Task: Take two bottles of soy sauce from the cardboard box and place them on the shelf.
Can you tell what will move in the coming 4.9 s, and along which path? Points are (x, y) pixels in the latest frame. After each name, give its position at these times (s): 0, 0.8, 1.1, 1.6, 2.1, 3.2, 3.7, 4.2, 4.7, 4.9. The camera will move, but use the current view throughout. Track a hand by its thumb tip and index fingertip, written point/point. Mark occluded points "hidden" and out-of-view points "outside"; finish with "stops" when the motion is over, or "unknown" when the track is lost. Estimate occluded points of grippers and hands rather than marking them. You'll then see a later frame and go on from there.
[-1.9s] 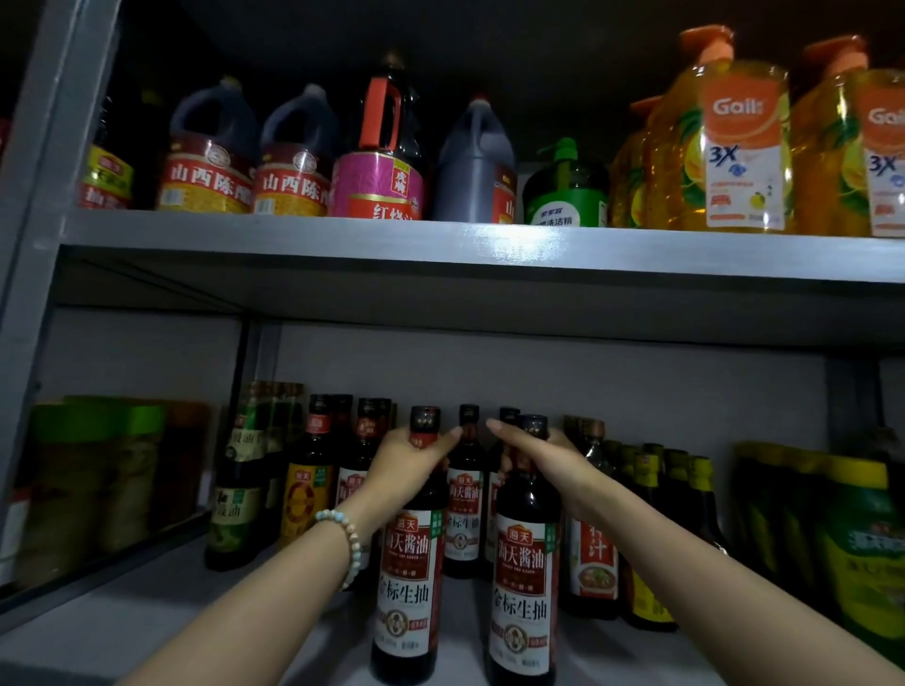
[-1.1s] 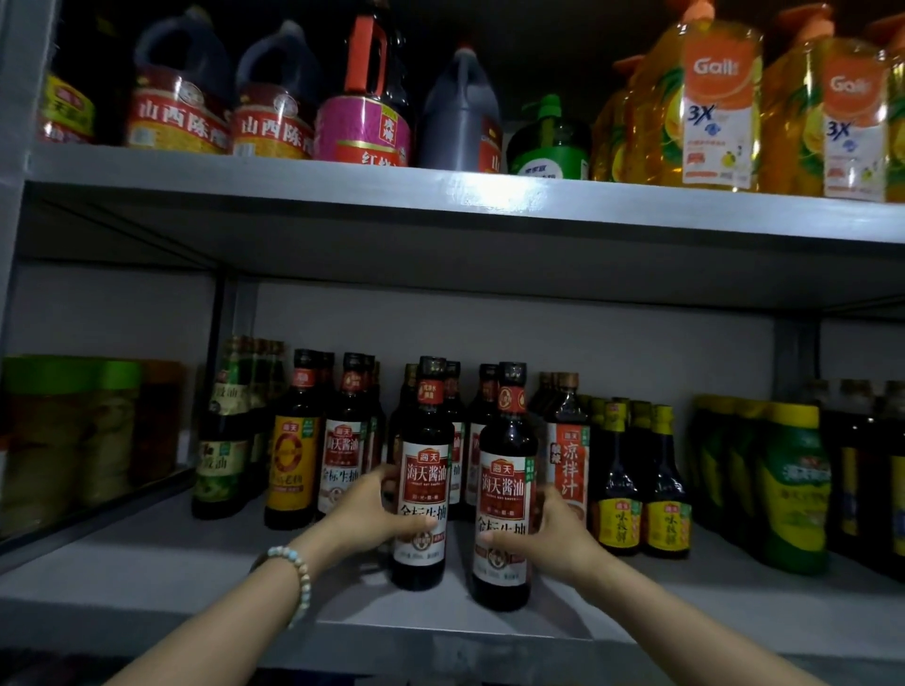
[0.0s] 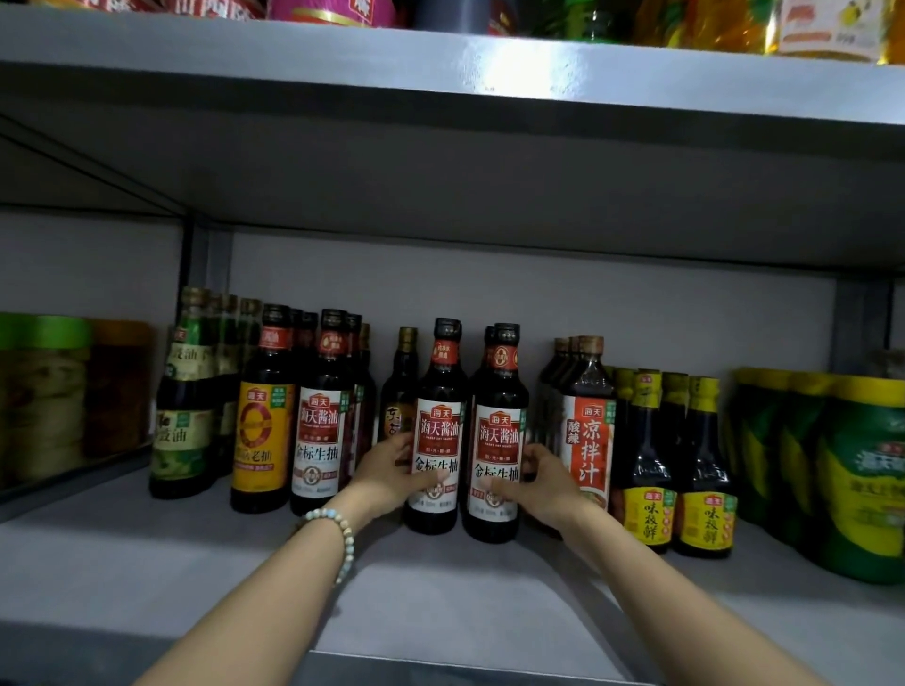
left hand: (451, 475)/(430, 433) (453, 469)/(435, 426) (455, 493)/(430, 442) (453, 497)/(432, 447) (454, 495)/(431, 446) outside outside unknown
right hand: (479, 479)/(502, 450) (477, 478)/(496, 451) (476, 477)/(496, 449) (476, 490)/(497, 459) (478, 490)/(502, 461) outside outside unknown

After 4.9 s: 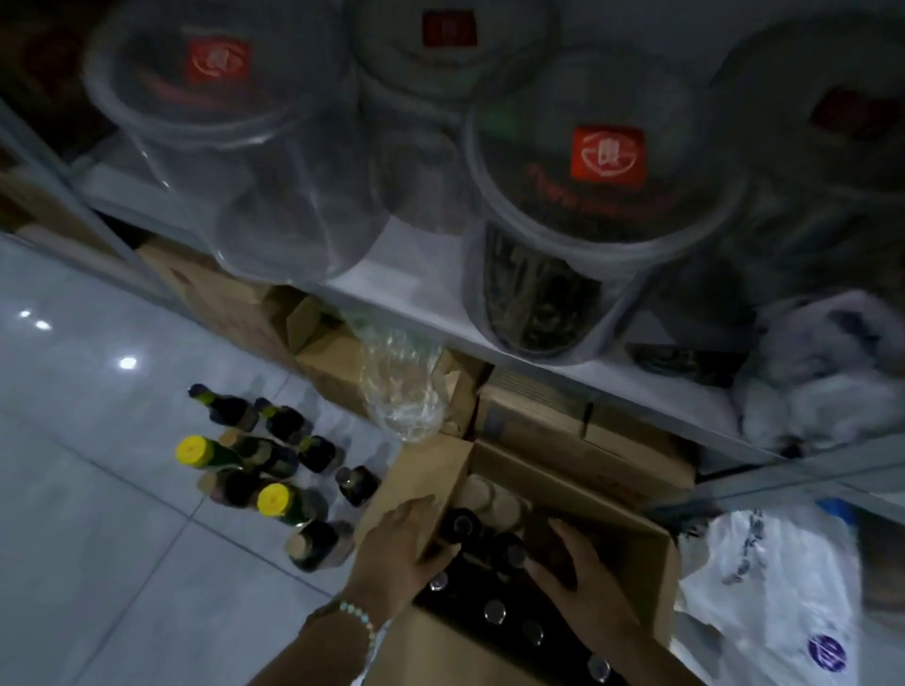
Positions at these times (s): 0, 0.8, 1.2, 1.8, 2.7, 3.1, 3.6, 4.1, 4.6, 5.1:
soy sauce bottle with yellow label: (461, 529) (469, 530) (485, 511) (505, 507) hidden hidden hidden hidden hidden hidden
soy sauce bottle with red and white label: (506, 553) (512, 545) (523, 540) (604, 550) hidden hidden hidden hidden hidden hidden
left hand: (468, 549)/(437, 485) (470, 554)/(473, 524) (505, 504)/(501, 489) (535, 485)/(524, 474) unknown
right hand: (527, 560)/(544, 516) (514, 548)/(518, 530) (521, 533)/(526, 524) (608, 520)/(613, 518) unknown

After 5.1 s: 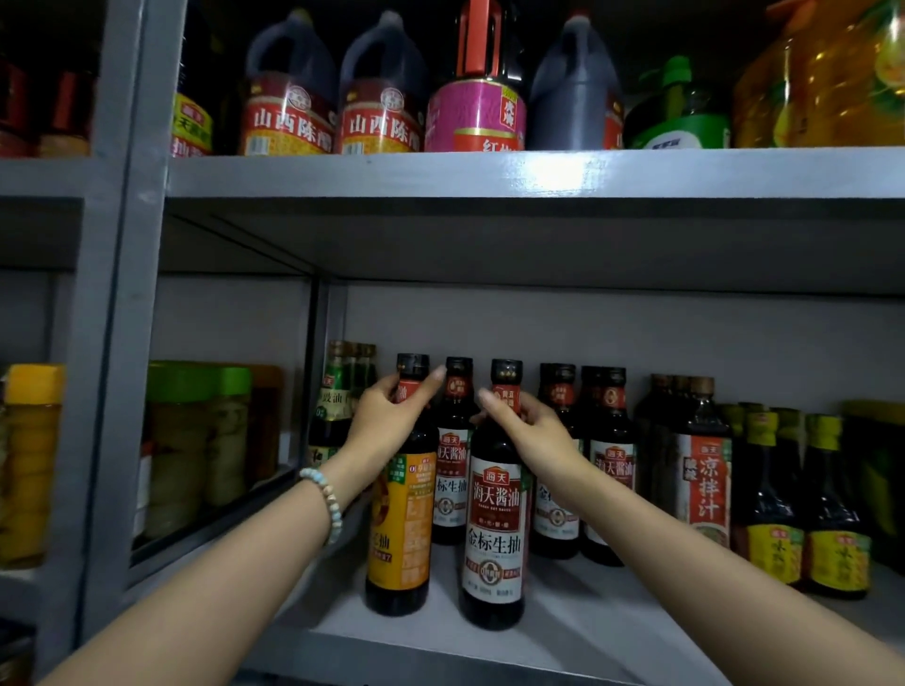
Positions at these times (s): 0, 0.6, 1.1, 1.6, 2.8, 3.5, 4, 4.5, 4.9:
soy sauce bottle with yellow label: (403, 498) (401, 489) (376, 476) (388, 468) (393, 463) stops
soy sauce bottle with red and white label: (498, 506) (486, 497) (460, 486) (453, 477) stops
left hand: (441, 368)/(418, 369) (415, 513)/(389, 453) (382, 500)/(363, 451) (393, 494)/(371, 449) (396, 489)/(377, 451) (429, 497)/(402, 458) outside/(863, 651) outside unknown
right hand: (479, 392)/(476, 394) (458, 516)/(485, 467) (436, 516)/(467, 465) (429, 501)/(464, 462) (431, 503)/(461, 470) (540, 490)/(560, 466) outside outside unknown

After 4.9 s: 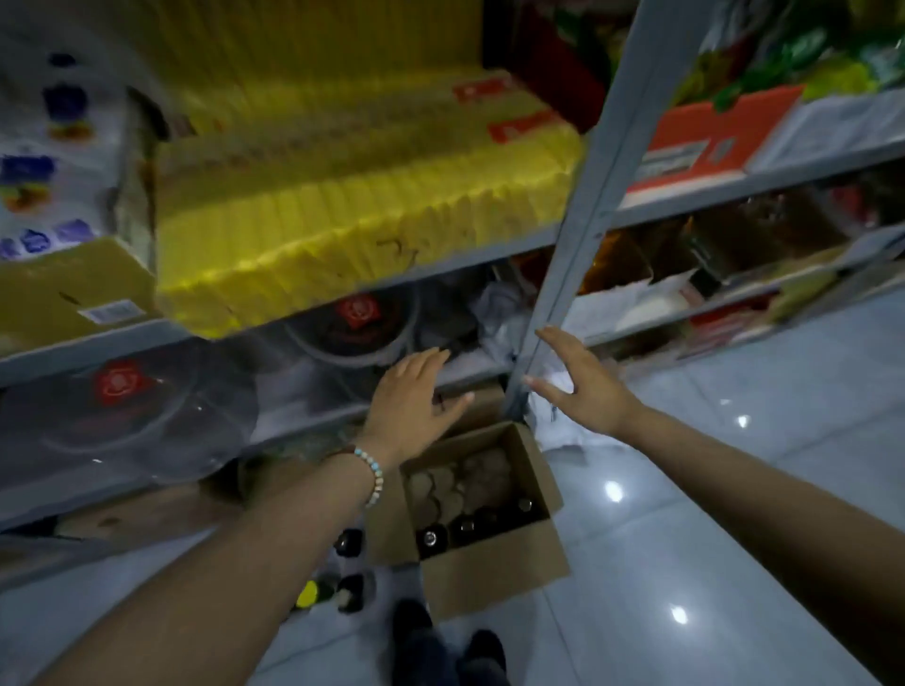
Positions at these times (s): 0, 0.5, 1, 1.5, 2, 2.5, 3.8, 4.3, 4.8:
soy sauce bottle with red and white label: (492, 521) (492, 521) (494, 514) (478, 492) (469, 481) (479, 431) hidden hidden hidden
soy sauce bottle with red and white label: (523, 508) (523, 508) (524, 503) (515, 497) (498, 479) (538, 447) hidden hidden hidden
left hand: (471, 390)/(446, 345) (483, 482)/(465, 450) (504, 521)/(498, 497) (486, 493)/(483, 487) (475, 467)/(474, 471) (493, 413)/(484, 420) unknown
right hand: (527, 379)/(537, 330) (520, 484)/(535, 453) (513, 500)/(518, 483) (505, 496)/(510, 490) (490, 462)/(495, 473) (527, 417)/(538, 439) unknown

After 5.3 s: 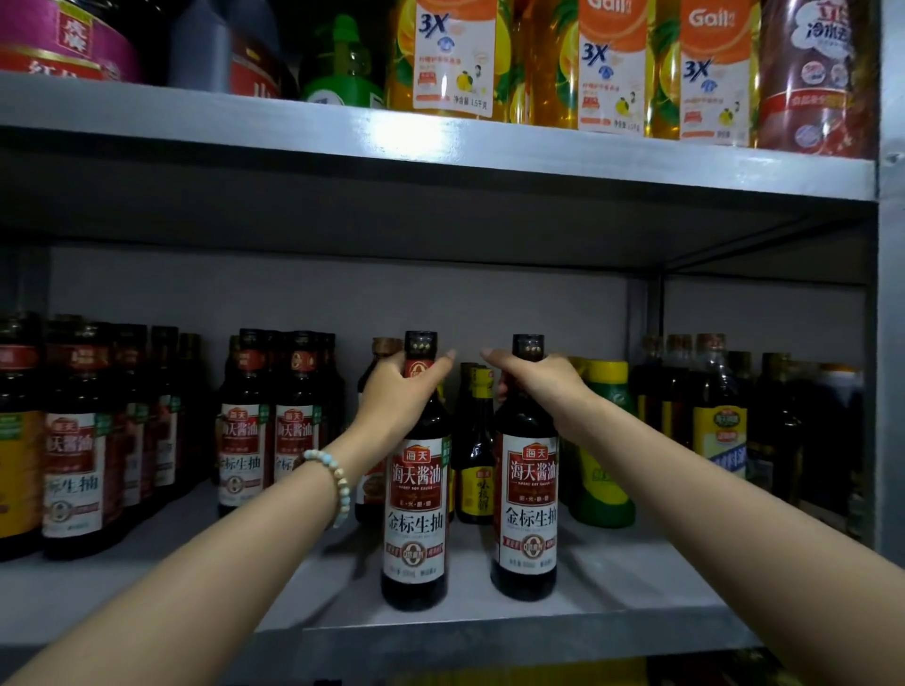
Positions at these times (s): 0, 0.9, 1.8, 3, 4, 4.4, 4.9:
soy sauce bottle with red and white label: (417, 484) (388, 482) (183, 462) (214, 449) (201, 451) stops
soy sauce bottle with red and white label: (526, 481) (509, 478) (300, 463) (278, 450) (269, 447) stops
left hand: (455, 348)/(448, 366) (419, 523)/(379, 475) (208, 499)/(195, 456) (230, 487)/(223, 447) (198, 487)/(186, 445) outside/(323, 679) outside
right hand: (478, 352)/(491, 376) (489, 529)/(505, 468) (273, 505)/(320, 457) (254, 510)/(298, 465) (278, 474)/(331, 443) outside/(442, 577) outside

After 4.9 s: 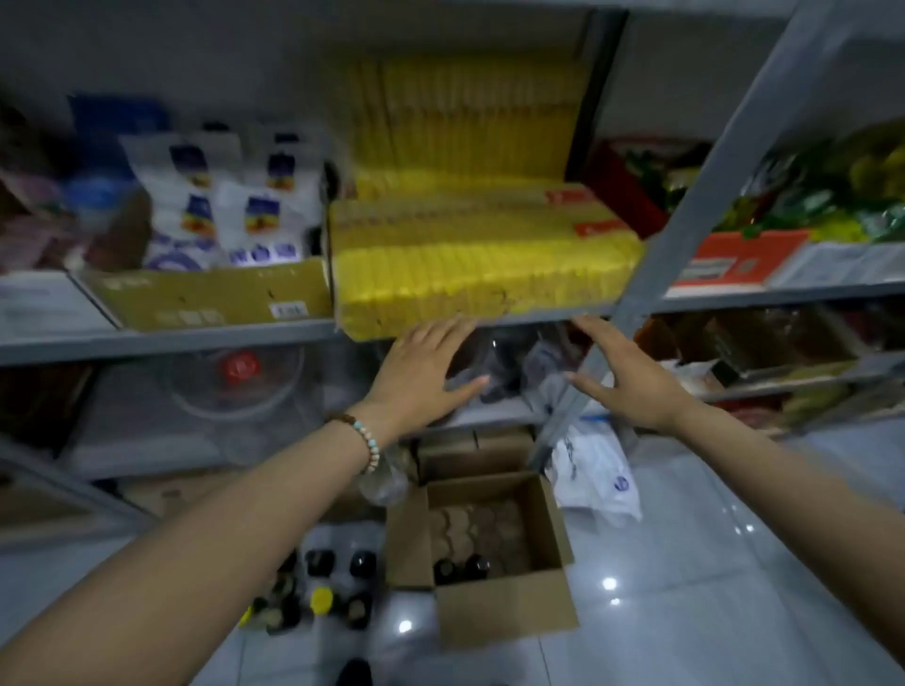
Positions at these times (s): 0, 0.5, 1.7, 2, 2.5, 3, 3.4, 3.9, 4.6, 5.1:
soy sauce bottle with yellow label: (445, 571) (445, 571) (456, 542) (453, 537) (459, 511) (457, 408) (130, 282) hidden hidden hidden
soy sauce bottle with red and white label: (477, 567) (477, 567) (490, 534) (490, 535) (504, 517) (555, 412) (534, 168) hidden hidden outside
left hand: (487, 372)/(473, 312) (455, 523)/(435, 487) (465, 527)/(461, 519) (465, 512)/(459, 510) (467, 489)/(462, 489) (479, 355)/(463, 365) outside/(153, 69) unknown
right hand: (565, 375)/(572, 315) (523, 533)/(527, 501) (490, 526)/(490, 522) (493, 520)/(493, 519) (504, 503)/(506, 498) (565, 376)/(561, 376) outside unknown

